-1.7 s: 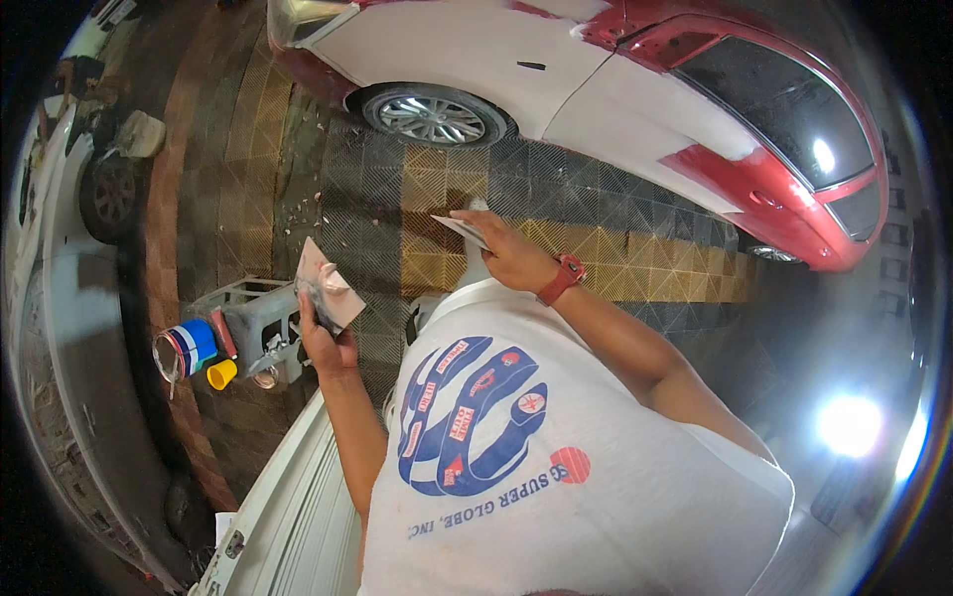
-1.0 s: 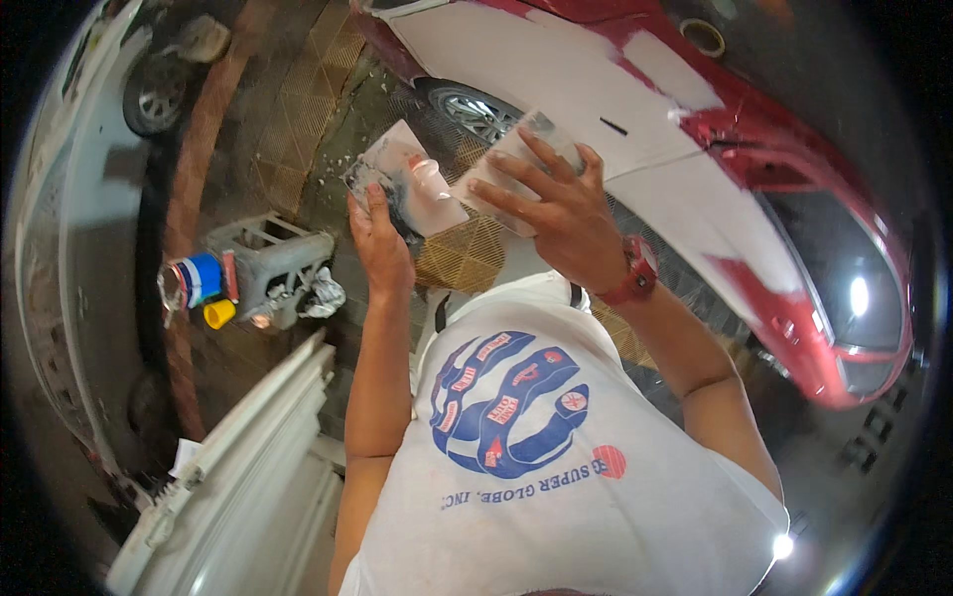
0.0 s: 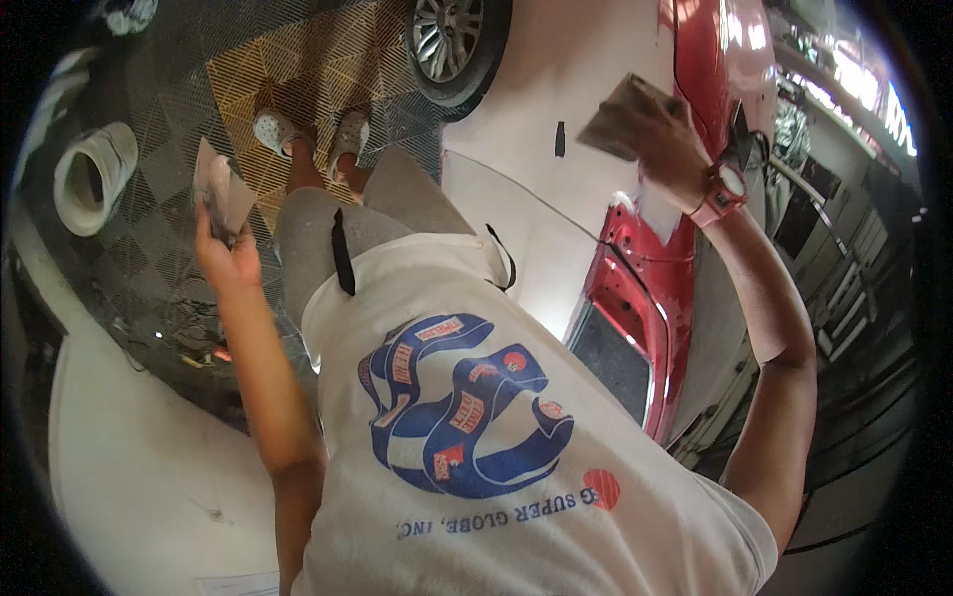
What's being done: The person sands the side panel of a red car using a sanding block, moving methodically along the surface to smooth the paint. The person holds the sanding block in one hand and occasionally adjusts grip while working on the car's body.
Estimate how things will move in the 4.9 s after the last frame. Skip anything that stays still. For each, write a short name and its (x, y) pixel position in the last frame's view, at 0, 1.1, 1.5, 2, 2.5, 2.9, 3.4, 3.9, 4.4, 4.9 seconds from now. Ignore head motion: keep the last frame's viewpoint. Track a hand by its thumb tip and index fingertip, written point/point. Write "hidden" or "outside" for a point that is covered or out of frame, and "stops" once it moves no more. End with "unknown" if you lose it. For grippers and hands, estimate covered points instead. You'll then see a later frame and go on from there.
metal putty blade with dark grip and blob of pink filler: (222, 194) (265, 248) (271, 243) (274, 246) (277, 247) (273, 248) (277, 247) (278, 239) (280, 229) (324, 185)
flat rectangular metal spreader (sanding block): (628, 118) (596, 130) (601, 115) (596, 110) (604, 104) (590, 112) (587, 77) (605, 72) (596, 96) (600, 176)
left hand: (196, 209)/(207, 192) (250, 267)/(256, 249) (257, 262)/(263, 246) (260, 267)/(265, 250) (262, 265)/(269, 247) (262, 267)/(268, 251) (265, 266)/(272, 250) (262, 260)/(269, 245) (263, 250)/(269, 234) (295, 201)/(304, 184)
right hand: (638, 140)/(598, 130) (597, 163)/(580, 160) (607, 146)/(587, 145) (608, 131)/(583, 136) (613, 132)/(592, 132) (602, 140)/(585, 137) (604, 94)/(572, 96) (610, 92)/(585, 85) (596, 117)/(575, 106) (599, 196)/(569, 175)

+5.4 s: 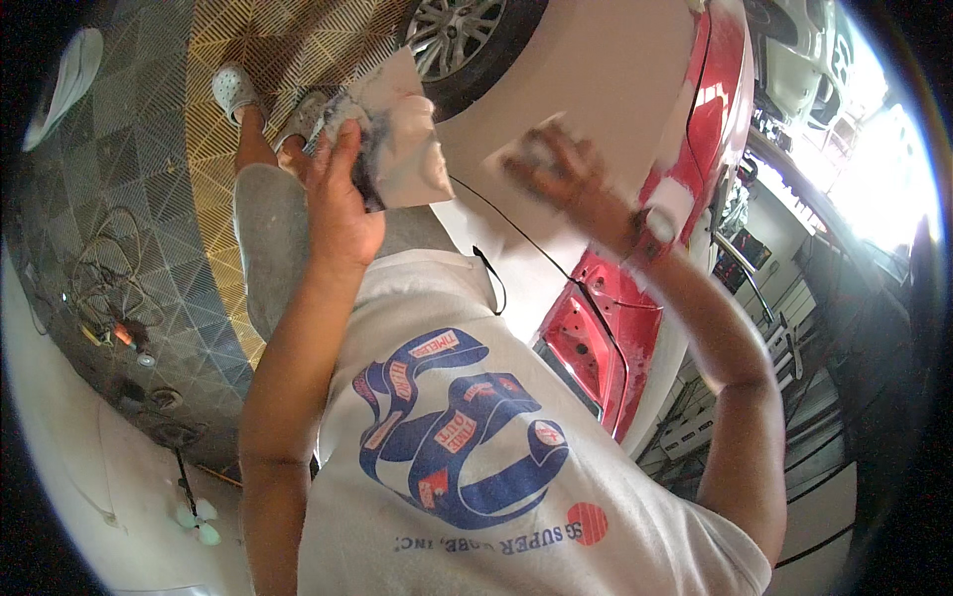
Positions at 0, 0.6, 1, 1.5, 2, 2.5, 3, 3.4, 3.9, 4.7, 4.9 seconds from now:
metal putty blade with dark grip and blob of pink filler: (390, 137) (326, 149) (351, 134) (325, 121) (390, 77) outside outside outside outside outside outside
flat rectangular metal spreader (sanding block): (533, 155) (625, 132) (623, 190) (426, 154) (541, 150) (587, 59) (450, 159) (527, 120) (533, 112) (531, 117) (524, 99)
left hand: (346, 124)/(354, 106) (283, 143)/(287, 126) (308, 122)/(312, 101) (285, 133)/(292, 108) (349, 21)/(351, 6) unknown
right hand: (554, 173)/(507, 145) (618, 146)/(601, 132) (624, 214)/(597, 189) (414, 215)/(376, 180) (486, 211)/(504, 152) (511, 101)/(563, 2) (482, 208)/(469, 158) (530, 118)/(523, 125) (556, 88)/(553, 119) (552, 85)/(551, 120) (538, 67)/(546, 103)

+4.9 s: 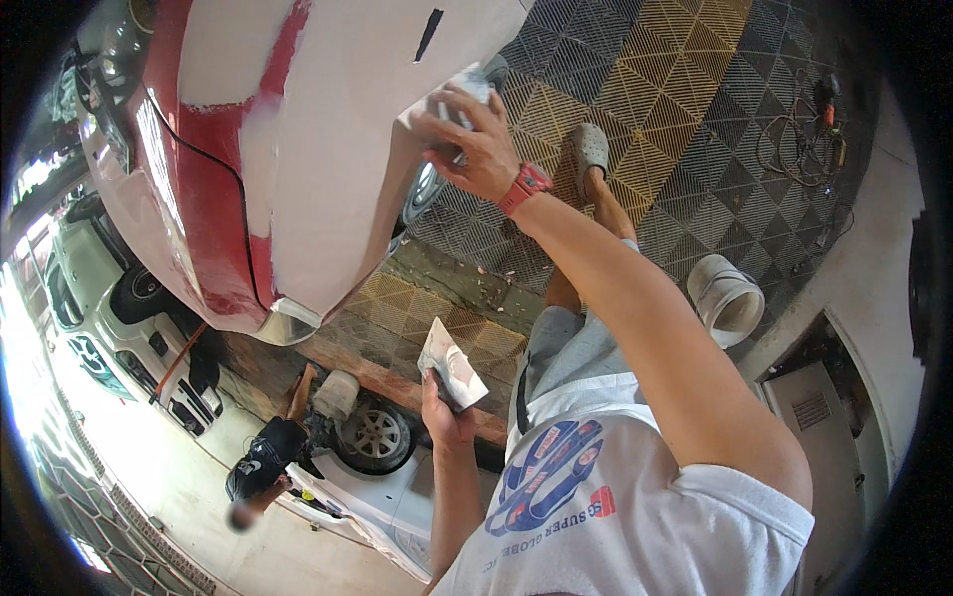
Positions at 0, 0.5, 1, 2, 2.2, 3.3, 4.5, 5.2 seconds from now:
metal putty blade with dark grip and blob of pink filler: (451, 367) (455, 361) (451, 357) (454, 357) (452, 357) (462, 360) (432, 321) (364, 355)
flat rectangular metal spreader (sanding block): (447, 110) (442, 17) (408, 108) (403, 101) (413, 114) (423, 123) (500, 269) (431, 378)
left hand: (426, 372)/(439, 354) (429, 365)/(442, 347) (426, 361)/(440, 345) (430, 360)/(441, 343) (429, 360)/(439, 344) (438, 365)/(449, 351) (396, 339)/(393, 315) (325, 371)/(327, 324)
right hand: (428, 151)/(420, 110) (414, 33)/outside (387, 159)/(371, 123) (382, 151)/(365, 114) (396, 164)/(377, 137) (412, 172)/(398, 131) (516, 285)/(478, 246) (485, 391)/(397, 414)

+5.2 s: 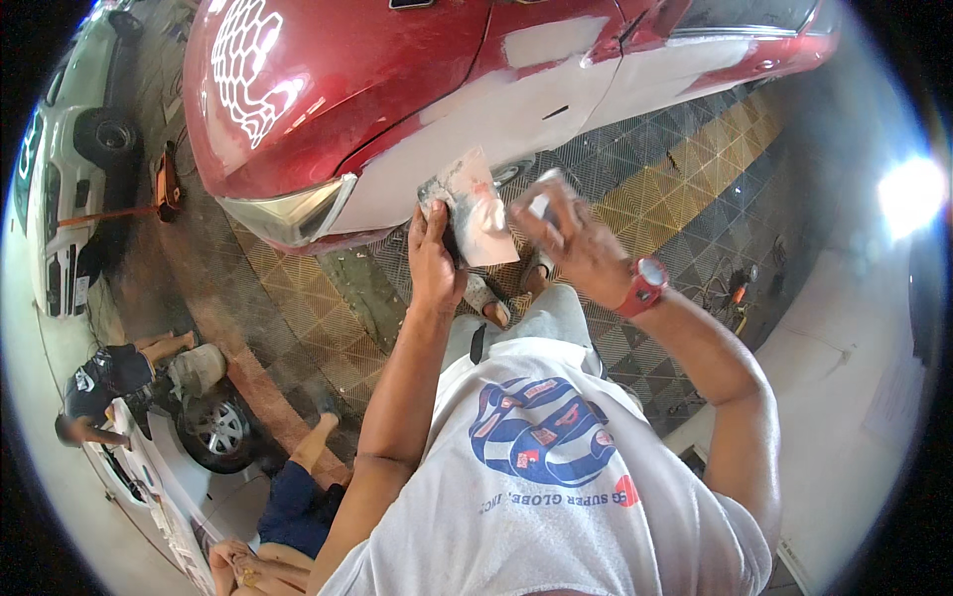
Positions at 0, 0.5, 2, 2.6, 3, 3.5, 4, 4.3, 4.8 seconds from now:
metal putty blade with dark grip and blob of pink filler: (468, 209) (404, 236) (435, 248) (392, 264) (384, 275) (389, 286) stops
flat rectangular metal spreader (sanding block): (542, 210) (518, 253) (511, 123) (516, 134) (509, 123) (529, 100) (544, 102) (539, 103) (567, 100)
left hand: (438, 200)/(447, 183) (381, 239)/(385, 226) (412, 244)/(420, 235) (368, 261)/(379, 253) (362, 270)/(375, 262) (366, 280)/(377, 275) (373, 280)/(381, 276) stops
right hand: (545, 246)/(507, 225) (526, 275)/(489, 253) (490, 152)/(479, 124) (493, 159)/(484, 132) (487, 153)/(475, 131) (512, 124)/(510, 99) (526, 123)/(526, 98) (522, 125)/(520, 101) (552, 92)/(571, 76)

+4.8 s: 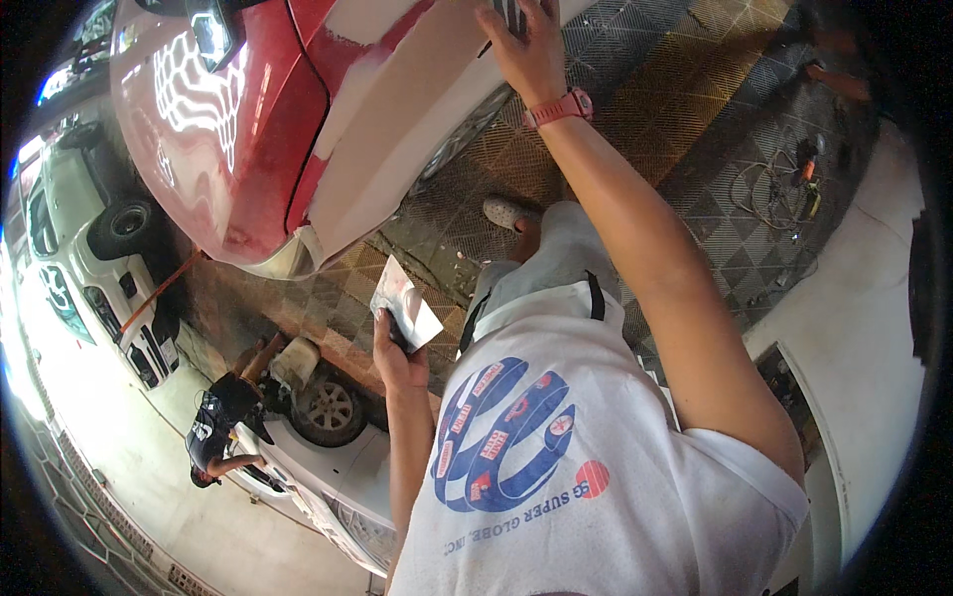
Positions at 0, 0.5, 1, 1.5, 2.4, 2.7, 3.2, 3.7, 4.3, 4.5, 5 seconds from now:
metal putty blade with dark grip and blob of pink filler: (405, 305) (402, 312) (366, 291) (343, 263) (370, 287) (402, 314) (393, 312) (393, 306) (386, 308) stops
flat rectangular metal spreader (sanding block): (509, 15) (420, 98) (468, 174) (432, 307) (541, 141) (503, 25) (502, 16) (497, 8) (422, 91) (402, 116) (511, 19)
left hand: (379, 313)/(390, 298) (378, 316)/(390, 301) (336, 305)/(336, 281) (313, 283)/(319, 252) (345, 300)/(353, 278) (375, 319)/(386, 300) (369, 315)/(377, 298) (367, 308)/(381, 293) (362, 312)/(373, 296) stops
right hand: (479, 15)/outside (386, 126)/(396, 81) (444, 205)/(443, 159) (460, 340)/(408, 350) (525, 166)/(507, 114) (500, 56)/(499, 2) (483, 48)/outside (485, 37)/outside (399, 125)/(394, 76) (388, 149)/(373, 108) (497, 29)/outside

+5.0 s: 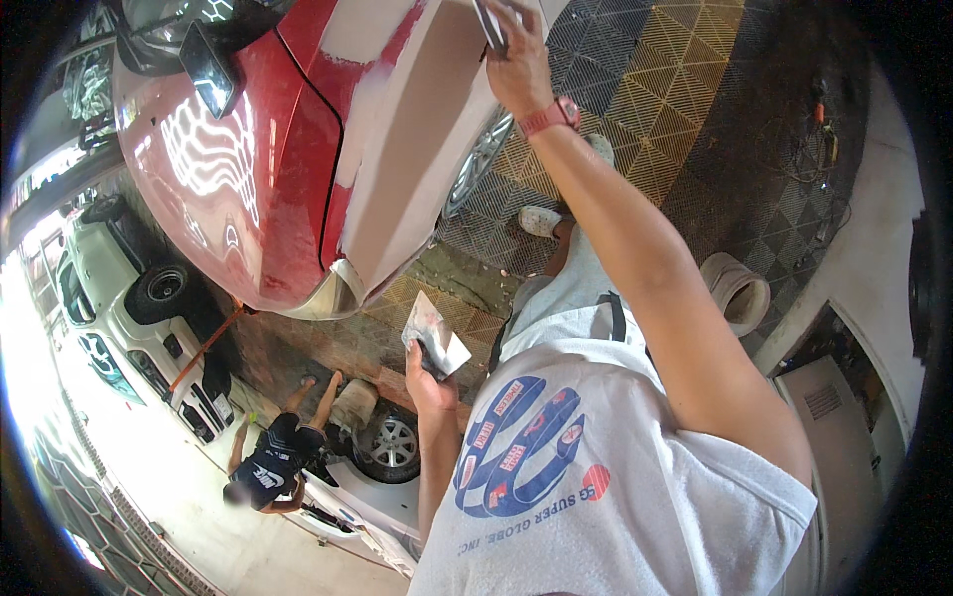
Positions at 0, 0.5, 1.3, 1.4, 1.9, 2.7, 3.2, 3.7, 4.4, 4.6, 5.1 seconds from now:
metal putty blade with dark grip and blob of pink filler: (435, 337) (435, 330) (403, 319) (395, 307) (404, 276) (425, 335) (426, 333) (424, 332) (429, 325) (423, 317) (410, 323)
flat rectangular metal spreader (sanding block): (494, 24) (448, 65) (413, 192) (430, 213) (522, 155) (435, 111) (477, 38) (433, 102) (543, 40) outside (587, 17)
left hand: (411, 340)/(420, 326) (410, 336)/(419, 321) (379, 325)/(390, 309) (370, 314)/(375, 294) (375, 288)/(388, 262) (402, 344)/(411, 324) (403, 344)/(415, 325) (400, 340)/(411, 321) (406, 333)/(417, 311) (401, 327)/(412, 303) (379, 339)/(384, 311)
right hand: (485, 37)/outside (444, 95)/(424, 46) (423, 219)/(389, 182) (439, 239)/(400, 203) (522, 194)/(500, 155) (401, 146)/(392, 113) (433, 69)/(436, 32) (407, 139)/(399, 106) (557, 5)/(545, 1) outside outside

